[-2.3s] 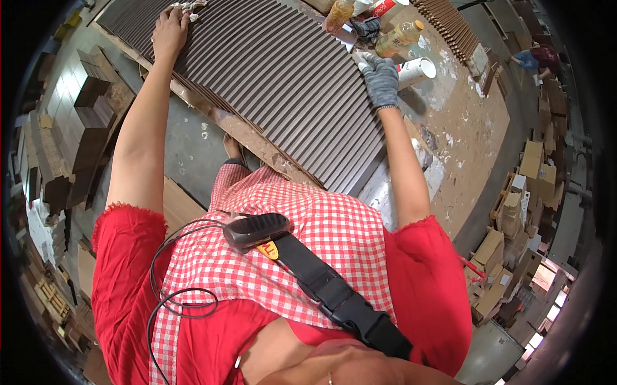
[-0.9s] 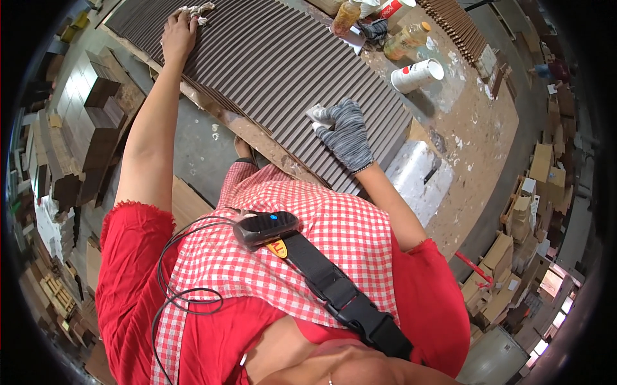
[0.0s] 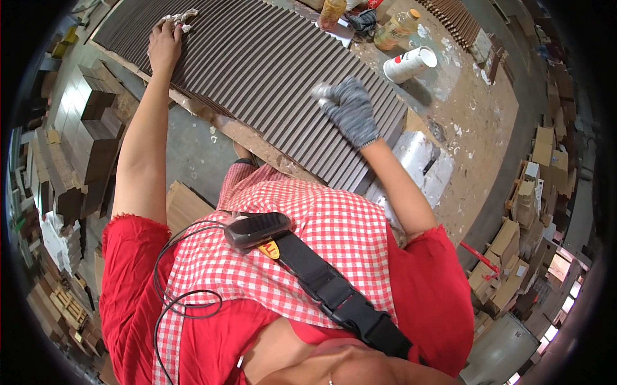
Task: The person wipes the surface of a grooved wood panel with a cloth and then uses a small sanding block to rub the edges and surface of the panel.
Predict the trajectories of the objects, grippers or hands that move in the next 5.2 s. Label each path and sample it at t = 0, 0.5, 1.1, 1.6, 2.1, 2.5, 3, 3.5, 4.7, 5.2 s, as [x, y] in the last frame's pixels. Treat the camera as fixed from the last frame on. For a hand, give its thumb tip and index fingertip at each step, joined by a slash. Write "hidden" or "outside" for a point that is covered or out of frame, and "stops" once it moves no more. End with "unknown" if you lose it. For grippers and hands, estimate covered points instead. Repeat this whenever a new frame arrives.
small gray sanding block: [320, 91] [360, 51] [331, 78] [273, 152] [355, 58] [354, 62] [284, 151] [313, 123] [365, 64] [307, 138]
right hand: [323, 102]/[319, 93] [364, 56]/[362, 49] [339, 87]/[334, 79] [287, 163]/[275, 154] [354, 68]/[355, 60] [352, 68]/[358, 62] [294, 162]/[289, 152] [318, 138]/[318, 128] [361, 67]/[365, 62] [309, 153]/[309, 136]

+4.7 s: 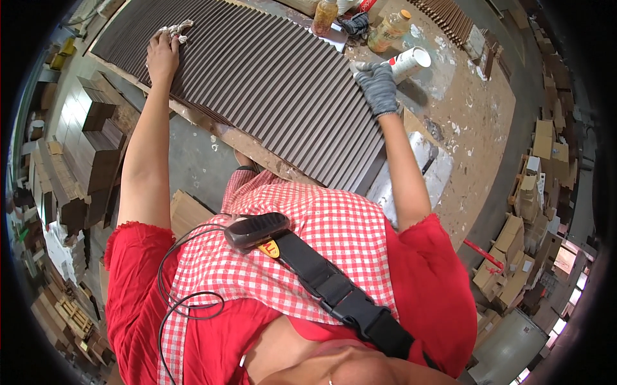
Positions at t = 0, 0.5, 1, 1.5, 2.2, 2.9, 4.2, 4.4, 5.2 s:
small gray sanding block: [358, 68] [303, 145] [361, 66] [338, 100] [310, 142] [308, 152] [346, 128] [358, 111] [312, 145]
right hand: [354, 71]/[357, 66] [306, 159]/[304, 142] [363, 73]/[365, 66] [335, 106]/[338, 101] [310, 157]/[310, 147] [311, 168]/[305, 155] [349, 139]/[353, 128] [360, 122]/[363, 110] [313, 157]/[316, 139]

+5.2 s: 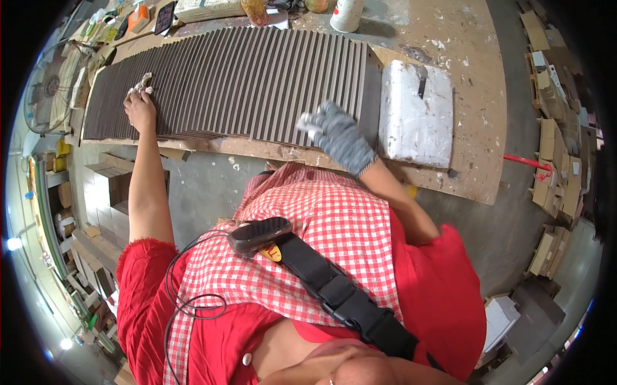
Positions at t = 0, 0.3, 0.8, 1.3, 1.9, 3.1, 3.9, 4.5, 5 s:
crumpled stained white cloth: [143, 86] [145, 84] [163, 71] [168, 71] [213, 98] [205, 124] stops
small gray sanding block: [306, 122] [322, 125] [374, 72] [373, 73] [367, 74] [273, 96] [274, 98] [272, 90] [276, 91]
white Pepsi paper cup: [347, 13] [347, 13] [347, 13] [347, 13] [347, 13] [366, 13] [289, 70] [273, 63] [276, 64]
small dark metal scraper: [422, 82] [422, 82] [422, 82] [422, 82] [422, 82] [422, 82] [422, 82] [434, 93] [431, 89]
left hand: [144, 91]/[132, 92] [147, 91]/[136, 93] [166, 76]/[154, 77] [169, 78]/[160, 77] [234, 109]/[227, 84] [270, 113]/[262, 91] [272, 114]/[263, 90] [268, 107]/[260, 84] [271, 107]/[265, 84]
right hand: [313, 133]/[307, 115] [327, 144]/[319, 123] [382, 77]/[372, 75] [384, 77]/[373, 74] [376, 78]/[367, 76] [360, 9]/outside [323, 61]/[320, 52] [431, 104]/[441, 112] [426, 98]/[436, 104]

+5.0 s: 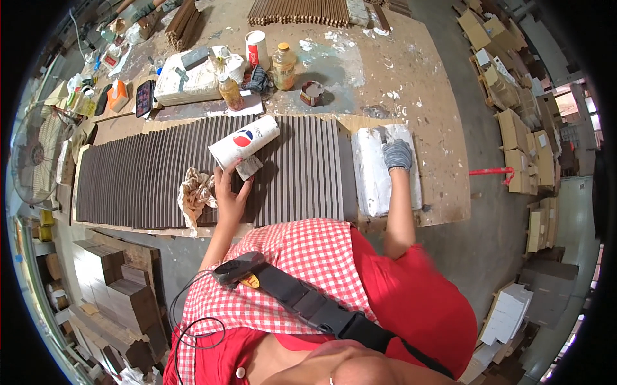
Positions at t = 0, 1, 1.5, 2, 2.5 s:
small gray sanding block: [249, 167] [254, 170] [257, 172] [260, 173] [265, 174]
white Pepsi paper cup: [245, 141] [253, 143] [252, 145] [254, 146] [266, 144]
small dark metal scraper: [383, 135] [329, 88] [326, 86] [325, 89] [330, 92]
left hand: [247, 181]/[239, 161] [251, 184]/[244, 164] [255, 186]/[248, 165] [259, 188]/[250, 166] [264, 188]/[255, 167]
right hand: [382, 145]/[393, 147] [332, 99]/[331, 95] [326, 85]/[326, 86] [324, 87]/[324, 86] [329, 87]/[326, 86]

